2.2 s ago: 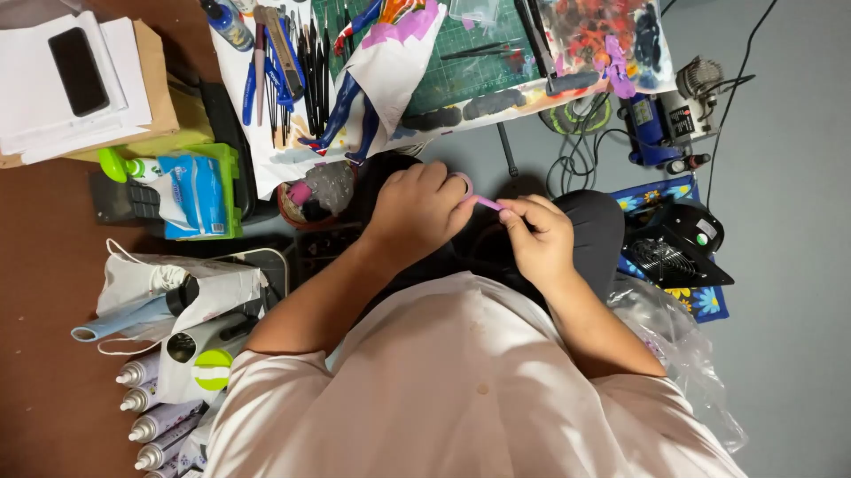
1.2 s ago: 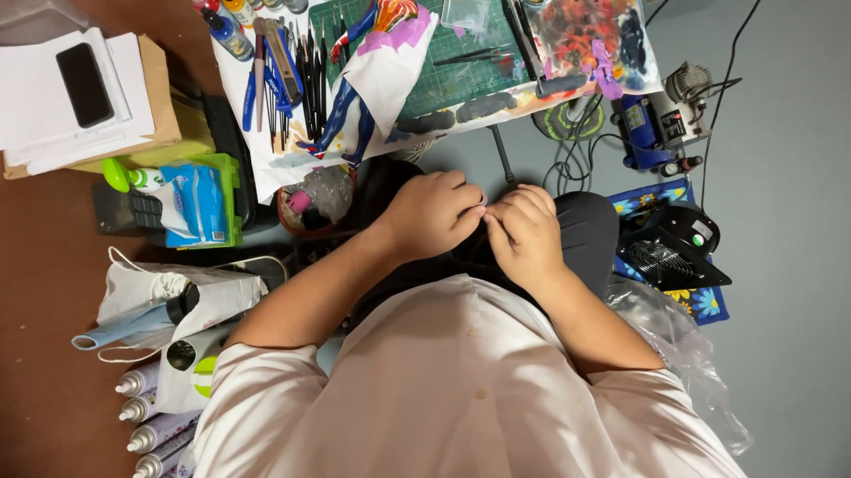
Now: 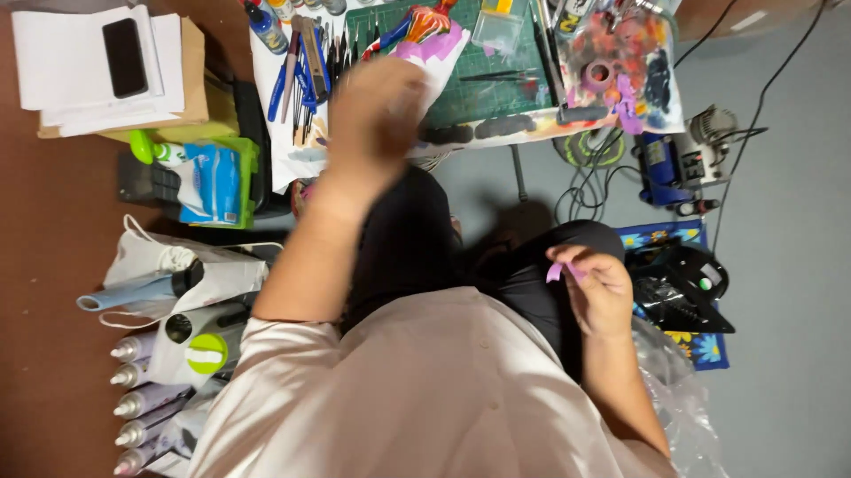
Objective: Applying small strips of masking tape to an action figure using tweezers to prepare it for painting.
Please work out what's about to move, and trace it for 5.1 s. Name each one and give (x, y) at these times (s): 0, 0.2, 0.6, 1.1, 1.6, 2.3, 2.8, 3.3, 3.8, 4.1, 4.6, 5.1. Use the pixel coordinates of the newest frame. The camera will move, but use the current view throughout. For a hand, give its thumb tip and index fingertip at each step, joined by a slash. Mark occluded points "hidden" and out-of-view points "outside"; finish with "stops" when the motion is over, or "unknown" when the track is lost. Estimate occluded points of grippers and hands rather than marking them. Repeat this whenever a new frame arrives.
strip of purple masking tape: (561, 271) (542, 242) (561, 270) (553, 252) (598, 248) (598, 295) (596, 317) (574, 315) (570, 302) (567, 303) (582, 329) (569, 317)
Spider-Man figure with paper masking: (428, 56) (428, 56) (397, 71) (402, 69) (439, 174) (407, 323) (419, 305) (435, 305) (438, 305) stops
left hand: (415, 82)/(424, 89) (362, 99)/(354, 76) (381, 100)/(357, 104) (377, 97)/(360, 104) (379, 173)/(389, 155) (370, 234)/(389, 220) (375, 229)/(391, 216) (385, 232)/(390, 220) (387, 231)/(391, 225) (392, 231)/(394, 225) (391, 233)/(400, 221) (394, 235)/(401, 225)
right hand: (577, 272)/(578, 268) (563, 251)/(564, 247) (566, 261)/(572, 251) (567, 250)/(568, 248) (610, 248)/(625, 236) (588, 298)/(640, 288) (598, 317)/(608, 311) (573, 297)/(586, 281) (568, 292)/(585, 250) (565, 289)/(579, 253) (581, 321)/(625, 300) (572, 305)/(608, 300)

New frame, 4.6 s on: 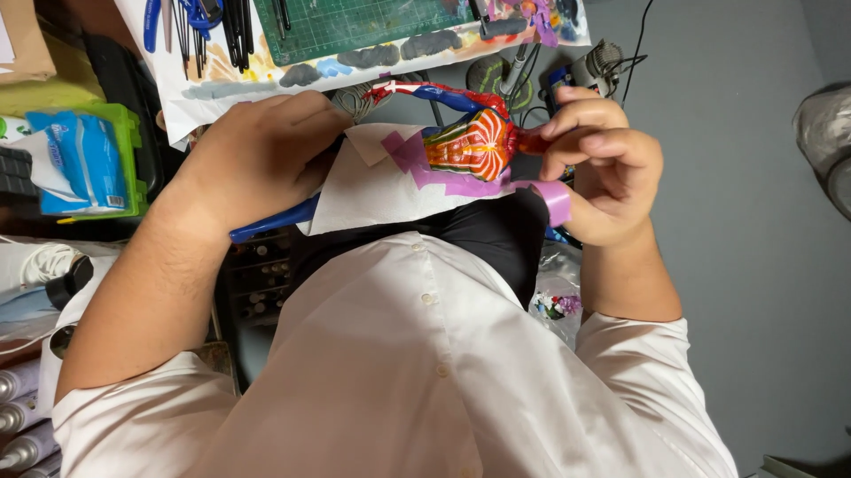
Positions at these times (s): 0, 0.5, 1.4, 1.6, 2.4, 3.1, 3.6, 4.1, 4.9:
strip of purple masking tape: (551, 195) (534, 191) (532, 196) (530, 196) (526, 197) (520, 194) (537, 194) (534, 198) (504, 183)
right hand: (547, 192)/(589, 151) (534, 182)/(571, 160) (528, 187)/(570, 170) (529, 186)/(566, 175) (522, 187)/(553, 178) (512, 192)/(532, 177) (513, 185)/(531, 174) (521, 179)/(518, 176) (489, 177)/(519, 115)

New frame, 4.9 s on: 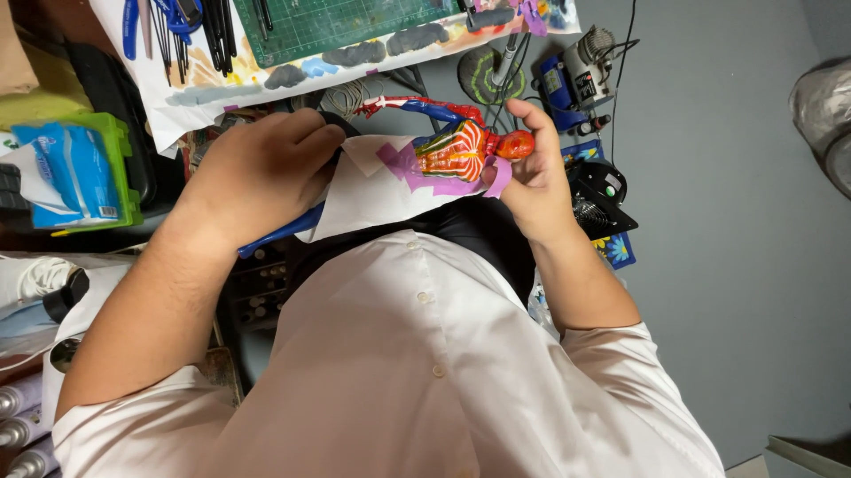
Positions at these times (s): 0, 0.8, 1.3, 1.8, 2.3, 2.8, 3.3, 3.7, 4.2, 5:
strip of purple masking tape: (499, 177) (486, 176) (513, 182) (512, 174) (506, 168) (499, 168) (495, 164) (492, 169) (494, 159) (497, 145)
left hand: (322, 160)/(330, 145) (319, 163)/(327, 146) (323, 161)/(319, 159) (323, 162)/(312, 161) (327, 164)/(323, 160) (324, 164)/(319, 161) (325, 162)/(314, 164) (318, 167)/(308, 160) (313, 164)/(306, 161) (307, 159)/(299, 161)
right hand: (483, 171)/(511, 107) (489, 168)/(512, 121) (500, 167)/(493, 166) (501, 162)/(488, 164) (493, 158)/(483, 156) (482, 159)/(480, 148) (478, 162)/(505, 115) (481, 159)/(482, 152) (490, 152)/(492, 153) (493, 139)/(496, 143)

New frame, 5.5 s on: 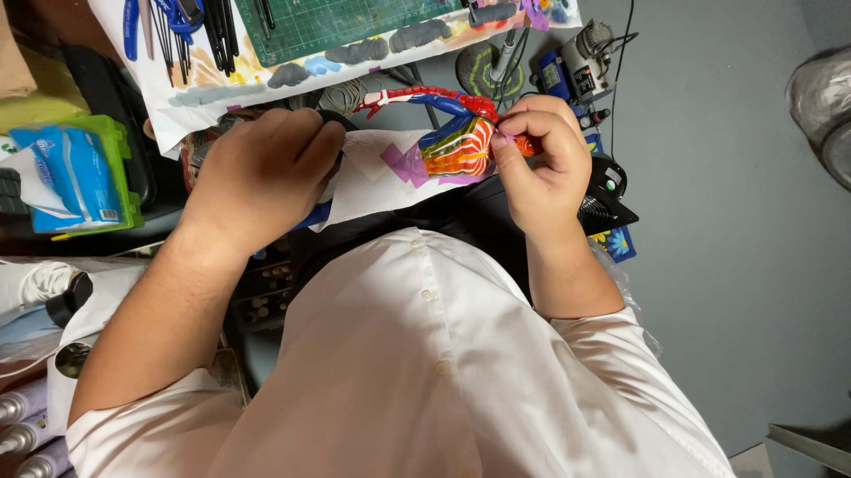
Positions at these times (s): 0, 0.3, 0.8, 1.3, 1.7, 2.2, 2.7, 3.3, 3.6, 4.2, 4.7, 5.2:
strip of purple masking tape: (504, 137) (509, 137) (509, 137) (510, 137) (510, 123) (496, 145) (494, 159) (489, 144) (492, 126) (507, 109) (507, 111) (514, 112)
Spider-Man figure with paper masking: (410, 159) (410, 159) (408, 161) (408, 160) (409, 162) (407, 163) (410, 168) (406, 162) (404, 154) (420, 150) (424, 151) (427, 151)
left hand: (309, 157)/(307, 161) (306, 158)/(308, 159) (305, 161)/(304, 159) (303, 158)/(304, 159) (308, 158)/(300, 159) (314, 153)/(293, 160) (337, 146)/(317, 160) (343, 144)/(317, 158) (333, 153)/(325, 143) (354, 152)/(368, 134) (362, 153)/(371, 134) (365, 152)/(376, 131)
right hand: (501, 131)/(505, 133) (504, 127)/(508, 130) (501, 131)/(507, 134) (504, 130)/(511, 132) (504, 132)/(540, 127) (501, 126)/(496, 114) (499, 131)/(480, 130) (481, 157)/(475, 122) (548, 146)/(572, 87) (505, 194)/(511, 121) (499, 197)/(506, 124) (501, 203)/(514, 133)

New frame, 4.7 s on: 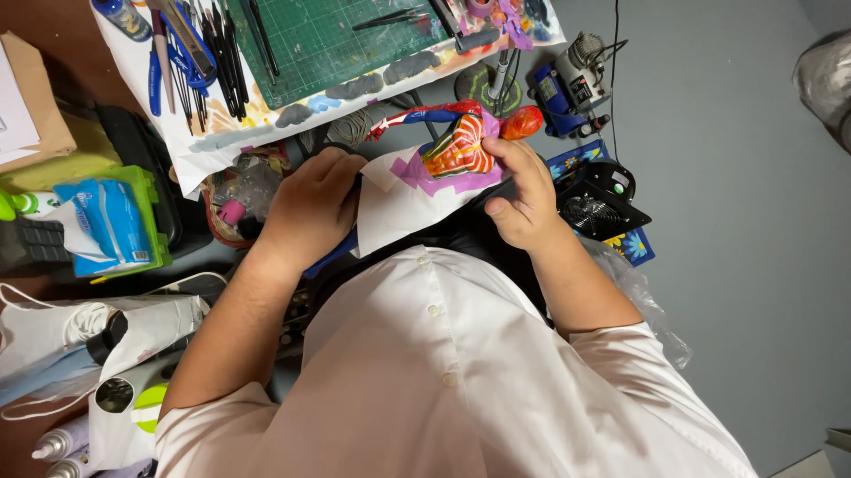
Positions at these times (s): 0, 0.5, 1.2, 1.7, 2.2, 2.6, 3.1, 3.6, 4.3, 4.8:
strip of purple masking tape: (491, 127) (498, 128) (498, 125) (494, 117) (478, 68) (408, 87) (347, 101) (366, 109) (399, 144) (411, 157)
Spider-Man figure with paper masking: (416, 171) (420, 171) (421, 171) (429, 168) (449, 148) (410, 166) (368, 166) (379, 176) (411, 210) (417, 217)
black tweezers: (391, 19) (391, 19) (391, 19) (391, 19) (391, 19) (391, 19) (378, 18) (388, 8) (474, 107) (495, 125)
left hand: (360, 178)/(367, 160) (362, 177)/(371, 157) (364, 175)/(376, 155) (374, 180)/(385, 164) (411, 200)/(400, 186) (391, 214)/(411, 173) (380, 198)/(377, 165) (383, 211)/(383, 168) (416, 249)/(409, 195) (437, 251)/(416, 194)
right hand: (491, 208)/(492, 139) (495, 214)/(501, 147) (493, 215)/(506, 153) (493, 193)/(536, 137) (493, 118)/(516, 72) (434, 121)/(447, 76) (416, 30)/(395, 5) (415, 7)/(409, 8) (461, 128)/(467, 105) (473, 147)/(486, 121)

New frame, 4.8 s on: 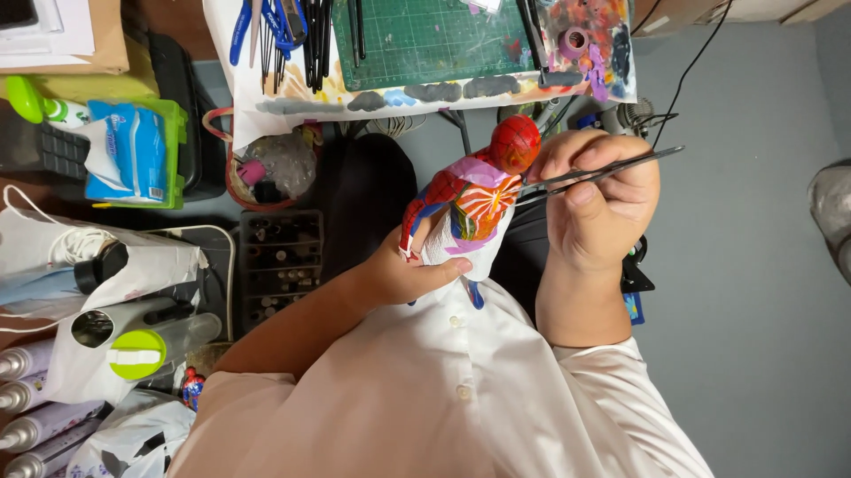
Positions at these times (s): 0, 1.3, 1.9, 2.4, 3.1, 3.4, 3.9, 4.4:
left hand: (480, 271)/(472, 209) (484, 264)/(477, 209) (484, 267)/(477, 209) (485, 272)/(475, 208) (482, 278)/(473, 208) (484, 262)/(477, 219) (483, 265)/(477, 217) (474, 255)/(469, 202)

